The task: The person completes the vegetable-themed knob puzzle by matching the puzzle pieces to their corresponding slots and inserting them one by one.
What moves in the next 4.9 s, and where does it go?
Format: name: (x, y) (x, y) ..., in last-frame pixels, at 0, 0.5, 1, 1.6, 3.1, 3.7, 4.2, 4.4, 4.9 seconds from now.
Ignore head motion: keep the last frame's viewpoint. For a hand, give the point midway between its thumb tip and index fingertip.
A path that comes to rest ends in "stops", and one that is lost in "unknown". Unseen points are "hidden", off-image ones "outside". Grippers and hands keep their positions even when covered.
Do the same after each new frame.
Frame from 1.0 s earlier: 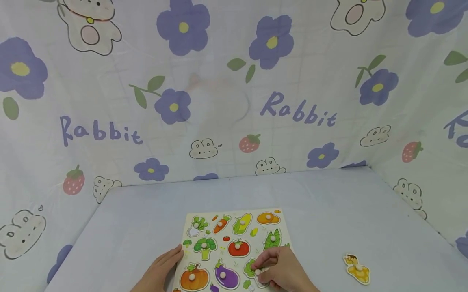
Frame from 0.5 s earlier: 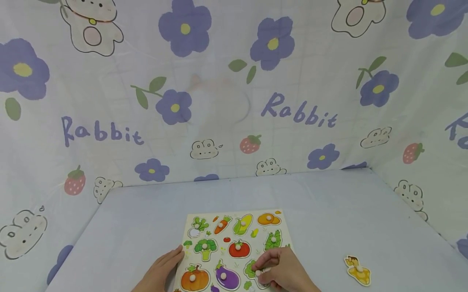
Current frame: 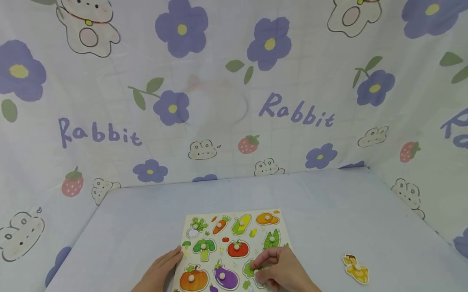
yellow mushroom puzzle piece: (355, 269) (355, 269) (355, 269) (358, 271) (349, 265) (313, 255) (295, 259) (291, 259) (286, 264)
right hand: (256, 259) (259, 249) (308, 250) (347, 251) (342, 250) (311, 244) (293, 246) (289, 247) (284, 252)

